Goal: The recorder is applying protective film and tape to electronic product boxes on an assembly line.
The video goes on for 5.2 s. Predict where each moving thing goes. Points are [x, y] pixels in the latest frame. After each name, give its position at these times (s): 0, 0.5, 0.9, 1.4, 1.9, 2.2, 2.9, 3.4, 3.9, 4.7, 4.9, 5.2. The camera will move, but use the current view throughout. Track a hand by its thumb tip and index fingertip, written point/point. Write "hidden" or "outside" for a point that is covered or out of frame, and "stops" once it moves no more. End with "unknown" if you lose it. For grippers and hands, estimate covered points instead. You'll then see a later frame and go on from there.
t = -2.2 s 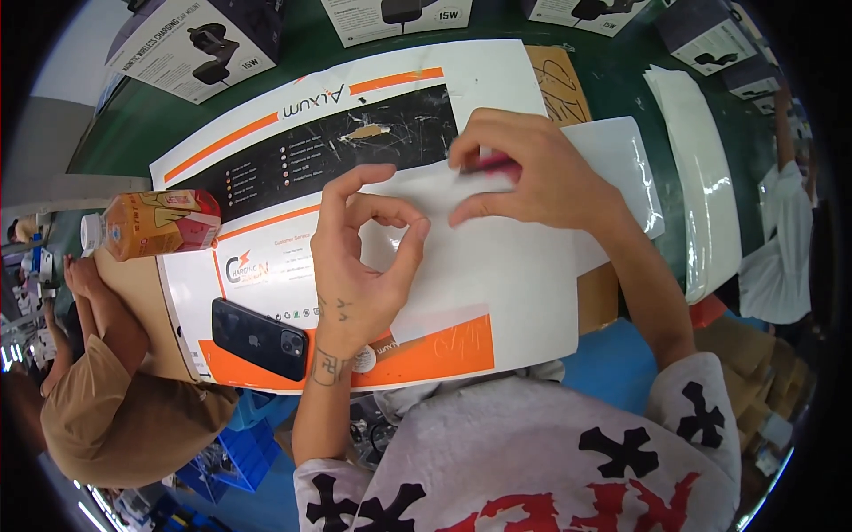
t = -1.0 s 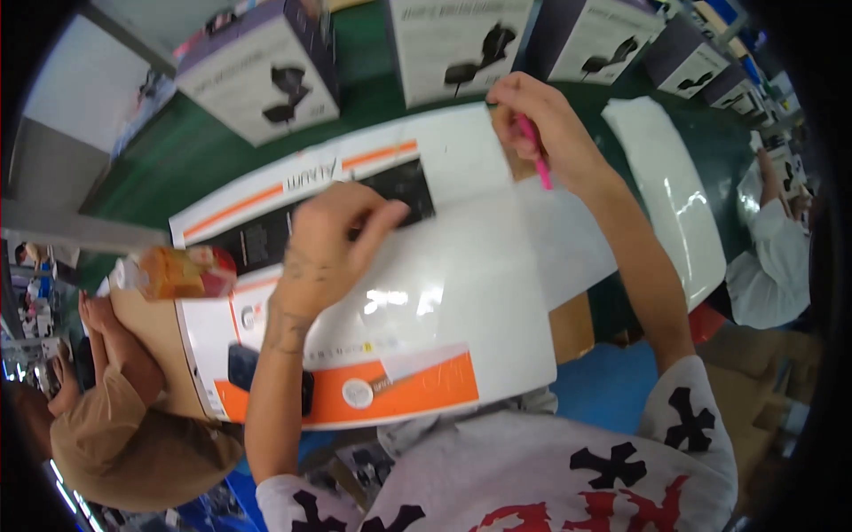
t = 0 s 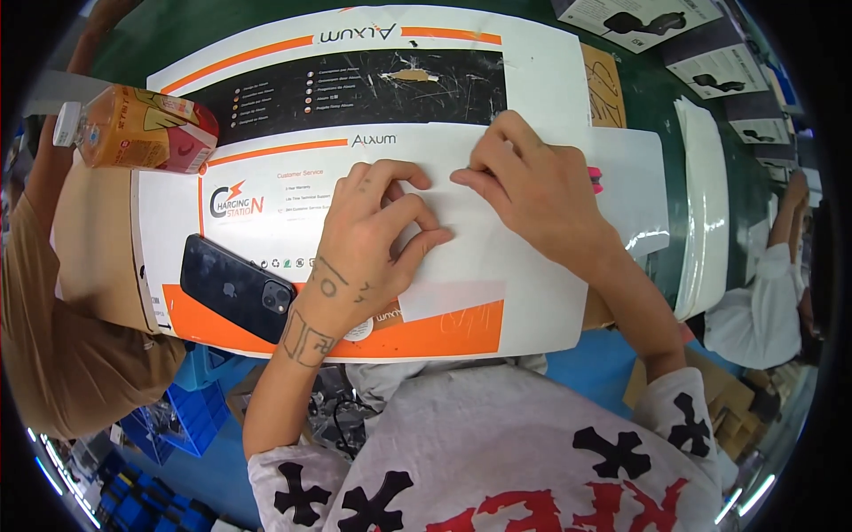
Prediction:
pink utility knife: [575, 178] [504, 192] [537, 238] [646, 1] [651, 70] [590, 135] [620, 121] [567, 128] [579, 144] [576, 134] [579, 130] [579, 159]
glossy translucent sticker sheet: [526, 219] [531, 228] [531, 228] [531, 228] [531, 228] [520, 190] [540, 205] [543, 204] stops
left hand: [439, 238]/[423, 226] [425, 226]/[383, 208] [471, 248]/[440, 202] unknown
right hand: [457, 182]/[484, 178] [449, 234]/[457, 182] [503, 236]/[511, 208] outside [610, 71]/[624, 76] [579, 180]/[587, 150] [596, 152]/[592, 140] [569, 129]/[565, 120] [564, 147]/[562, 137] [557, 137]/[552, 131] [552, 136]/[548, 126] [561, 157]/[553, 140]

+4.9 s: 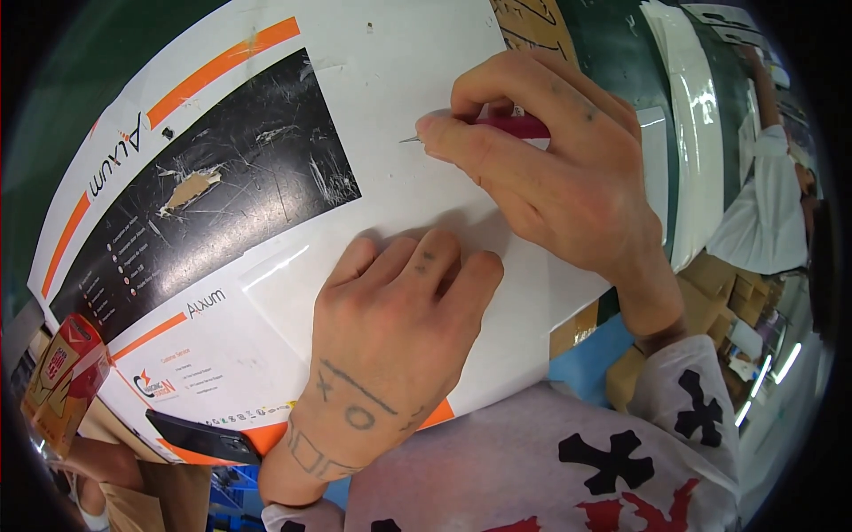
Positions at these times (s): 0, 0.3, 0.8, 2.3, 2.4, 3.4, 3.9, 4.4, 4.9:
pink utility knife: [503, 126] [513, 170] [461, 152] [524, 132] [519, 133] [484, 153] [513, 171] stops
right hand: [455, 149]/[441, 142] [481, 168]/[460, 154] [481, 166]/[454, 148] [460, 152]/[447, 145] [459, 152]/[446, 145] [481, 156]/[472, 152] [467, 153]/[456, 149] unknown

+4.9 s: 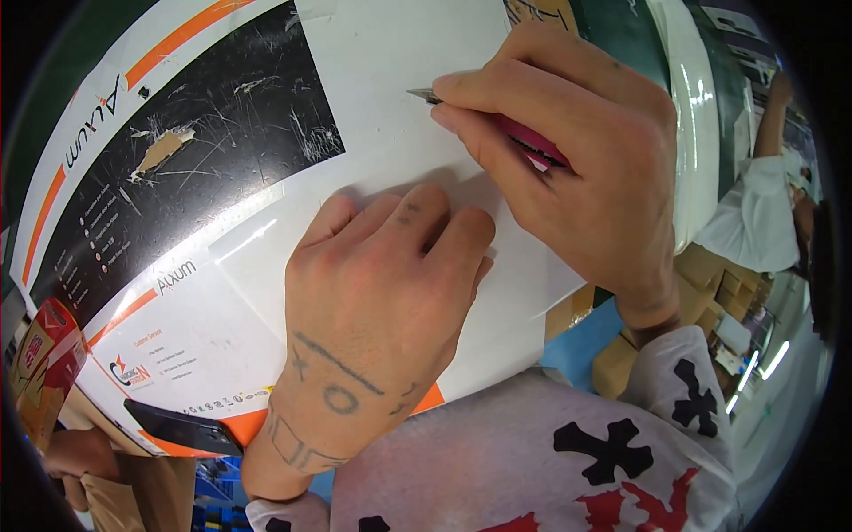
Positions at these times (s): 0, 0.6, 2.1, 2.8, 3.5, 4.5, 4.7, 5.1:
pink utility knife: [516, 134] [514, 144] [493, 85] [520, 83] [493, 92] [475, 106] [435, 113] [528, 36]
left hand: [461, 254]/[452, 255] [458, 248]/[454, 248] [459, 247]/[452, 249] [460, 248]/[453, 250] [457, 247]/[451, 249] [464, 244]/[449, 244] [462, 243]/[452, 237] [461, 251]/[453, 245]
right hand: [454, 111]/[450, 103] [463, 116]/[452, 110] [412, 67]/[447, 73] [439, 65]/[471, 72] [414, 74]/[446, 74] [422, 88]/[420, 80] [438, 96]/[419, 89] [468, 39]/[463, 21]

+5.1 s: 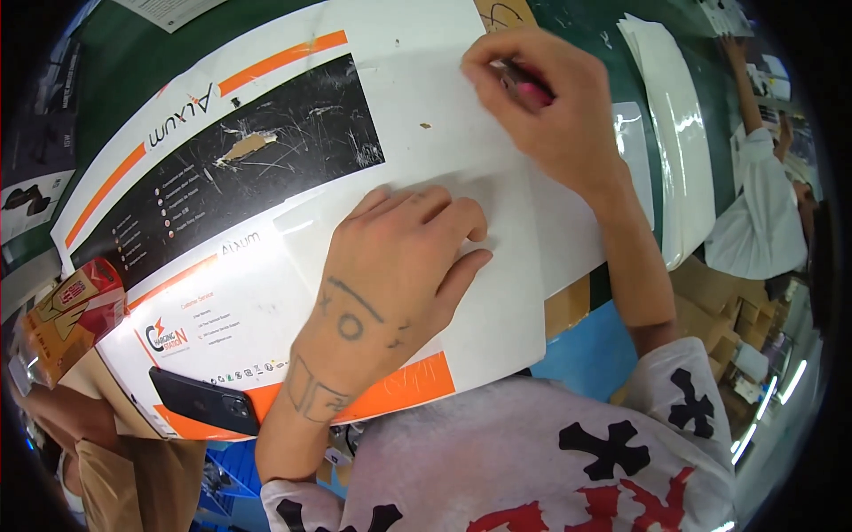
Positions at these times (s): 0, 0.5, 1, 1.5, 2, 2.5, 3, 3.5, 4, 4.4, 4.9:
pink utility knife: [524, 86] [506, 132] [473, 195] [457, 192] [457, 207] hidden outside [471, 250] [449, 272] [466, 276] [467, 283]
glossy translucent sticker sheet: [486, 233] [480, 237] [486, 212] [483, 204] [499, 182] [499, 182] [499, 182] [499, 182] [468, 201] [473, 208] [461, 226]
left hand: [474, 251]/[467, 243] [330, 207]/[325, 194] [339, 247]/[341, 220] [348, 262]/[341, 249] [373, 278]/[321, 181] unknown
right hand: [482, 89]/[477, 76] [504, 142]/[489, 136] [420, 211]/[428, 206] [419, 220]/[437, 216] [424, 232]/[445, 208] unknown

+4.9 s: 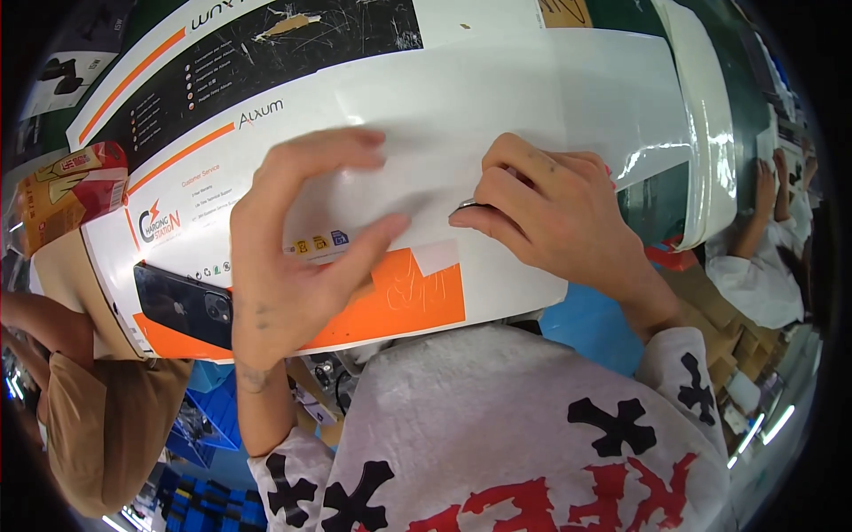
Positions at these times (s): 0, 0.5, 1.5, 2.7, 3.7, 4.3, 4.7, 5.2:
pink utility knife: [513, 194] [548, 168] outside [548, 134] hidden outside [542, 190] [565, 184]
glossy translucent sticker sheet: [513, 133] [531, 126] [546, 123] [512, 134] [576, 128] [576, 128] [520, 133] [517, 143]
left hand: [412, 241]/[405, 173] [418, 202]/[404, 127] unknown
right hand: [471, 211]/[505, 205] [489, 197]/[525, 180] unknown

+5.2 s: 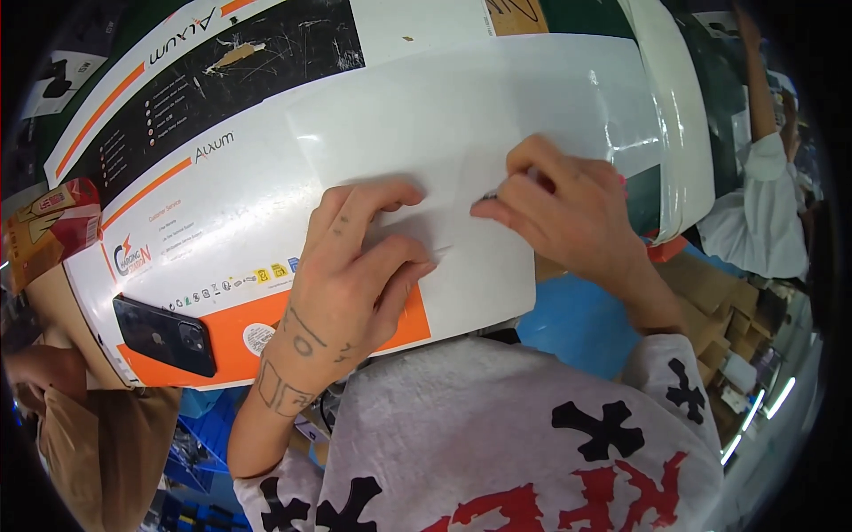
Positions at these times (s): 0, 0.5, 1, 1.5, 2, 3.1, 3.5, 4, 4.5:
pink utility knife: [530, 184] [502, 199] [536, 85] outside outside [521, 100] [486, 83] [470, 113] [522, 137]
glossy translucent sticker sheet: [479, 146] [485, 146] [495, 142] [495, 146] [495, 146] [363, 180] [305, 153] [307, 152] [319, 157]
left hand: [417, 270]/[425, 243] [415, 285]/[369, 246] unknown
right hand: [486, 225]/[512, 225] [472, 239]/[496, 200] [456, 105]/[472, 98] outside unknown

